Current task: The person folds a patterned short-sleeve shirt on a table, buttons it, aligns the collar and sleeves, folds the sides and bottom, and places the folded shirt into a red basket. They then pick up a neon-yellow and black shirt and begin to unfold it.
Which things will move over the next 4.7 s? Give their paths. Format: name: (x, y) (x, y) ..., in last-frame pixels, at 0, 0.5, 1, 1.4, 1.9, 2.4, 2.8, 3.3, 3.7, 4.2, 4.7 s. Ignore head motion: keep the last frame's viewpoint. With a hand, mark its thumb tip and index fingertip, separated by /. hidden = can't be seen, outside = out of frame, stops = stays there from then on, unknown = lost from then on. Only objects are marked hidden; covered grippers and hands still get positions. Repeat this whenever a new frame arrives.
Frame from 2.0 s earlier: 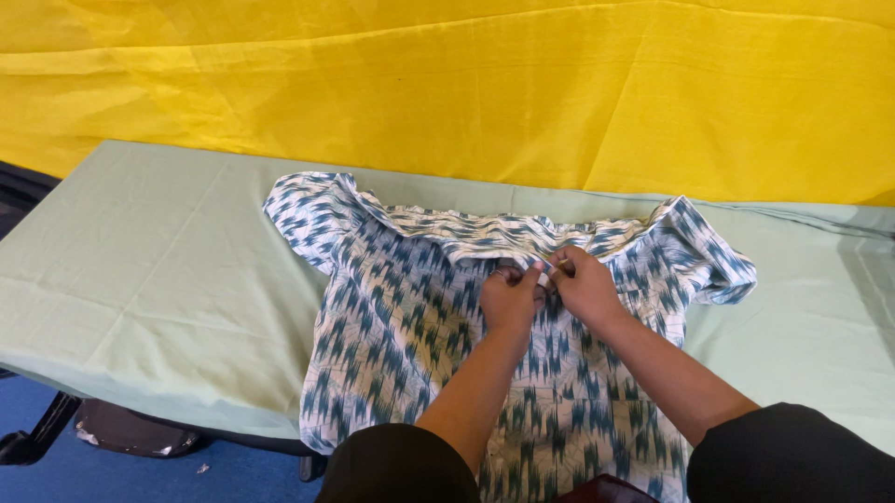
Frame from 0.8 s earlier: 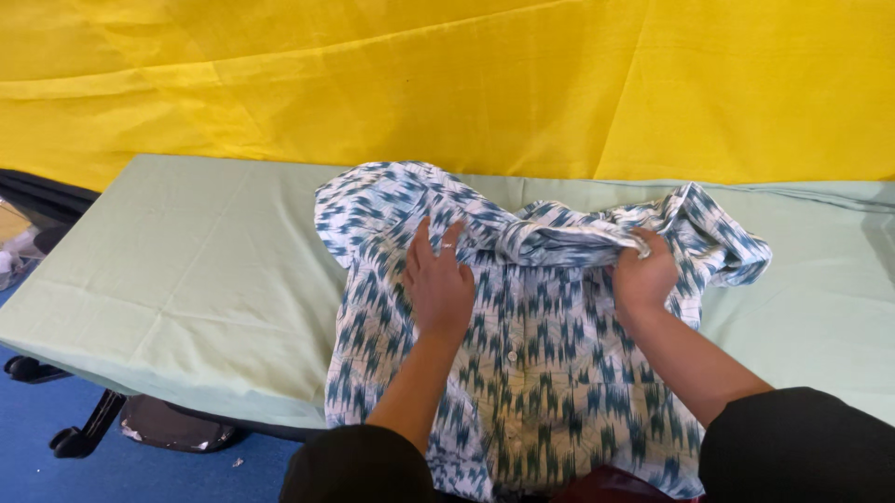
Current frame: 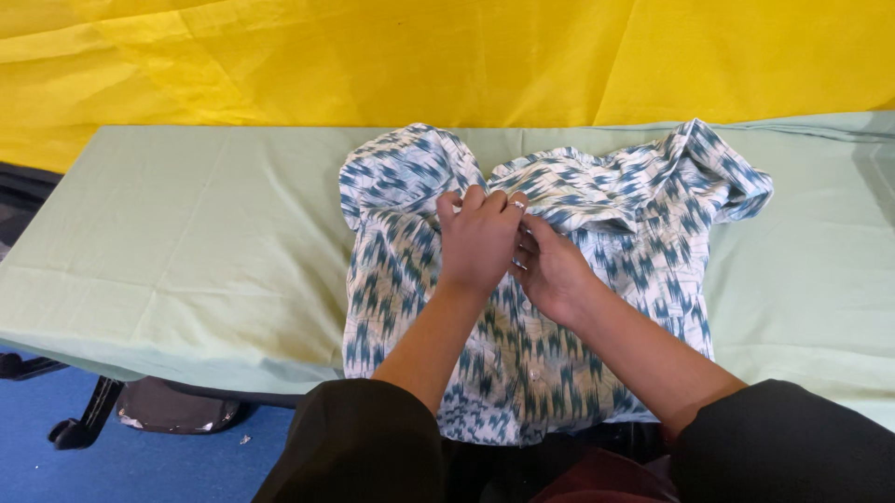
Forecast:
white and teal patterned short-sleeve shirt: (529, 324) (546, 304) (596, 311) (613, 328) (664, 367) (681, 294) (665, 293) (413, 151) (419, 142) (500, 228) (502, 252)
left hand: (511, 223)/(520, 203) (512, 257)/(526, 210) (515, 268)/(446, 225) (596, 273)/(572, 232) (688, 375)/(643, 288) (609, 323)/(590, 293) (560, 432)/(565, 398) outside (312, 205)/(334, 135) (348, 317)/(362, 294) (426, 324)/(409, 342)
right hand: (527, 217)/(509, 219) (617, 230)/(617, 215) (747, 237)/(721, 213) (712, 255)/(653, 264) (697, 237)/(672, 235) (795, 75)/(754, 47) (780, 63)/(744, 35) (638, 98)/(607, 82) (735, 81)/(664, 89) (770, 212)/(778, 198) (750, 272)/(790, 248)

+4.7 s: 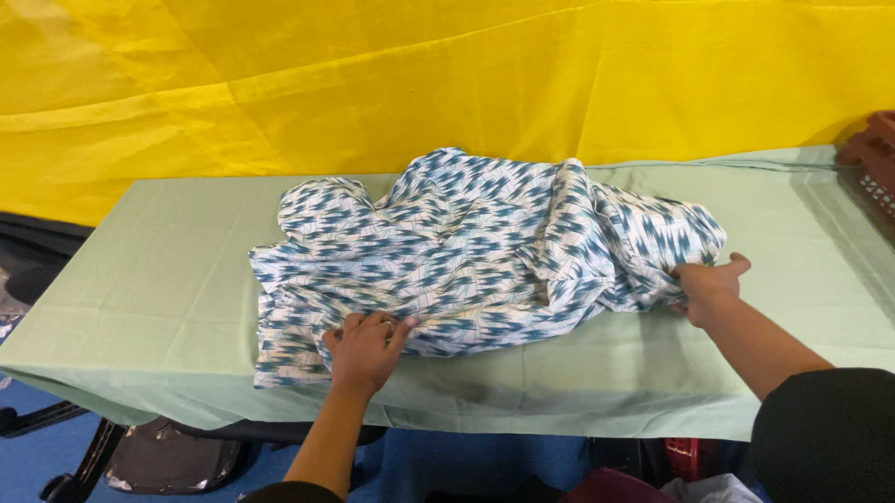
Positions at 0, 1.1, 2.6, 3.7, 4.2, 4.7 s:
white and teal patterned short-sleeve shirt: (475, 265) (491, 281) (477, 291) (471, 280) (492, 247) (490, 211)
left hand: (410, 322)/(396, 344) (443, 290)/(442, 292) (489, 219)/(465, 213) (452, 203)/(468, 178) (361, 170)/(354, 167) (369, 135)/(354, 100)
right hand: (684, 278)/(714, 257) (608, 263)/(627, 253) (572, 251)/(579, 247) (561, 172)/(570, 167) (645, 128)/(645, 108) (610, 158)/(624, 119)

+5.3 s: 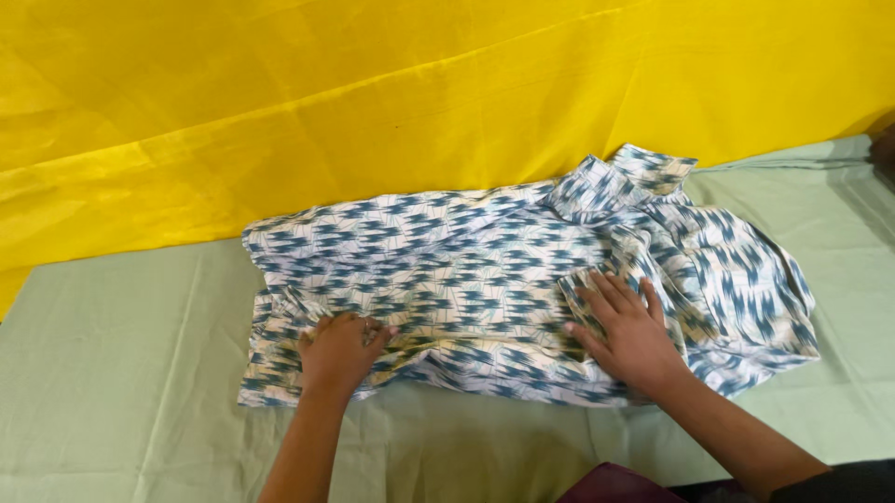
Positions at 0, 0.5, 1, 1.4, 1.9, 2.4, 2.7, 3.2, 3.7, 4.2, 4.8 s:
white and teal patterned short-sleeve shirt: (517, 286) (529, 302) (519, 313) (518, 325) (541, 359) (545, 359) (548, 358) (544, 342) (557, 338) (544, 338) (545, 336)
left hand: (394, 331)/(377, 329) (360, 422)/(348, 378) (279, 431)/(296, 406) (244, 467)/(254, 439) outside/(245, 499) (255, 492)/(231, 491) (225, 461)/(224, 462) (257, 442)/(248, 432) (255, 402)/(238, 408) (292, 381)/(291, 379) (464, 363)/(450, 369)
right hand: (572, 327)/(581, 289) (622, 391)/(597, 337) (718, 362)/(736, 324) (775, 374)/(775, 347) (869, 399)/(861, 380) (816, 410)/(838, 382) (816, 391)/(833, 363) (762, 366)/(788, 340) (803, 273)/(813, 260) (779, 288)/(787, 275) (735, 241)/(743, 223)

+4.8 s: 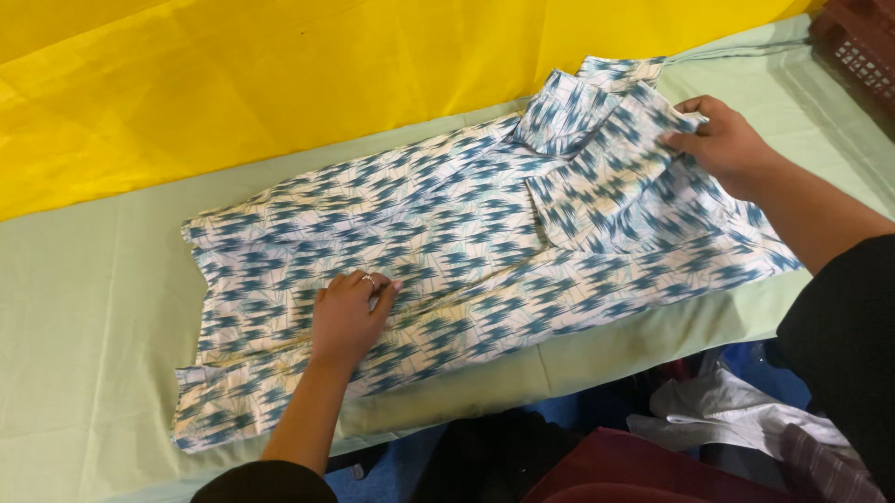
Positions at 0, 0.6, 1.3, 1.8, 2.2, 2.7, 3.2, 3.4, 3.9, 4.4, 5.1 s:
white and teal patterned short-sleeve shirt: (482, 251) (475, 251) (468, 237) (472, 235) (493, 234) (501, 237) (506, 233) (499, 232) (495, 236) (493, 238) (474, 243)
left hand: (399, 284)/(387, 293) (388, 305)/(371, 314) (342, 310)/(333, 300) (225, 334)/(229, 312) (220, 345)/(202, 332) (208, 284)/(189, 286) (223, 297)/(187, 293) (192, 300)/(163, 301) (292, 335)/(263, 304) (318, 350)/(278, 325) (234, 364)/(220, 386)
right hand: (667, 139)/(676, 121) (745, 244)/(760, 238) (749, 254)/(758, 253) (653, 242)/(649, 227) (531, 278)/(516, 258) (552, 264)/(550, 240) (548, 272)/(546, 235) (547, 276)/(548, 236) (529, 326)/(517, 277) (672, 324)/(665, 286) (763, 263)/(788, 261)

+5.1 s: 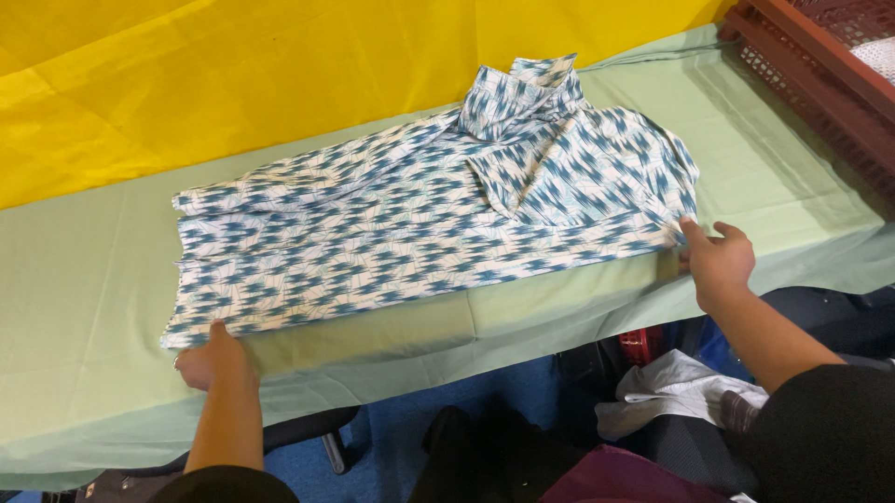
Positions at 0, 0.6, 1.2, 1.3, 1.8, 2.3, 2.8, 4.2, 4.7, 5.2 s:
white and teal patterned short-sleeve shirt: (441, 217) (449, 231) (441, 241) (442, 242) (435, 243) (432, 236) (432, 236) (456, 244) (442, 244) (439, 249)
left hand: (219, 320)/(205, 343) (187, 355)/(177, 355) (330, 273)/(326, 264) (399, 245)/(399, 239) (504, 208)/(487, 191) (488, 173)/(489, 170) (491, 186)/(486, 180) (489, 184)/(468, 156) (484, 162)/(489, 153) (439, 194)/(437, 197)
right hand: (688, 226)/(711, 226) (708, 227)/(726, 224) (684, 241)/(698, 230) (664, 238)/(681, 229) (607, 195)/(628, 171) (600, 158)/(606, 151) (627, 209)/(623, 196) (602, 239)/(575, 219) (567, 259)/(548, 232) (603, 198)/(590, 206)

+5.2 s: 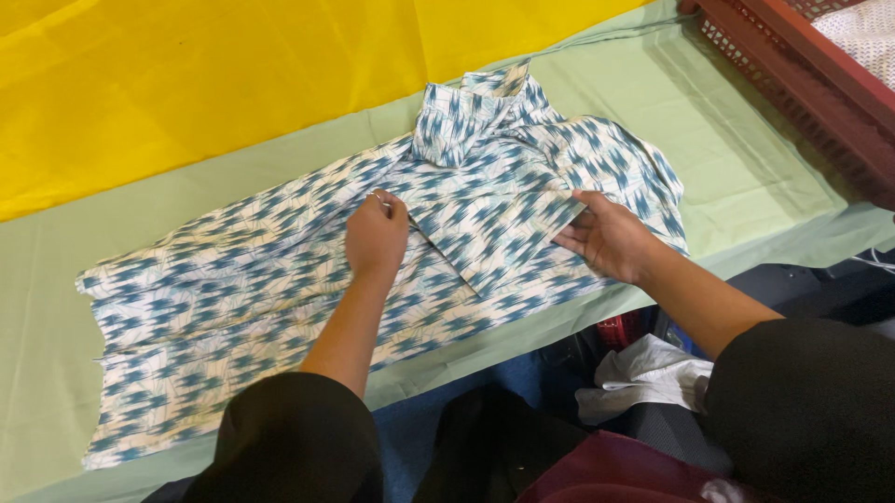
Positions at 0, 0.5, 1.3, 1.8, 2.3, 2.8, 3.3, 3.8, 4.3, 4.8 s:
white and teal patterned short-sleeve shirt: (403, 268) (425, 273) (406, 266) (370, 263) (406, 245) (408, 238) (414, 245) (413, 242) (405, 247) (398, 247)
left hand: (397, 207)/(396, 209) (431, 221)/(432, 202) (426, 211)/(412, 209) (415, 186)/(402, 189) (395, 269)/(383, 266) (233, 314)/(221, 304) (198, 330)/(184, 313) (146, 321)/(124, 306) (368, 339)/(354, 297) (225, 356)/(196, 322)
right hand: (579, 199)/(565, 206) (566, 220)/(564, 226) (630, 221)/(637, 210) (624, 220)/(637, 210) (625, 234)/(618, 215) (474, 263)/(468, 252) (432, 263)/(424, 248) (440, 259)/(439, 234) (395, 323)/(393, 262) (401, 328)/(398, 268)

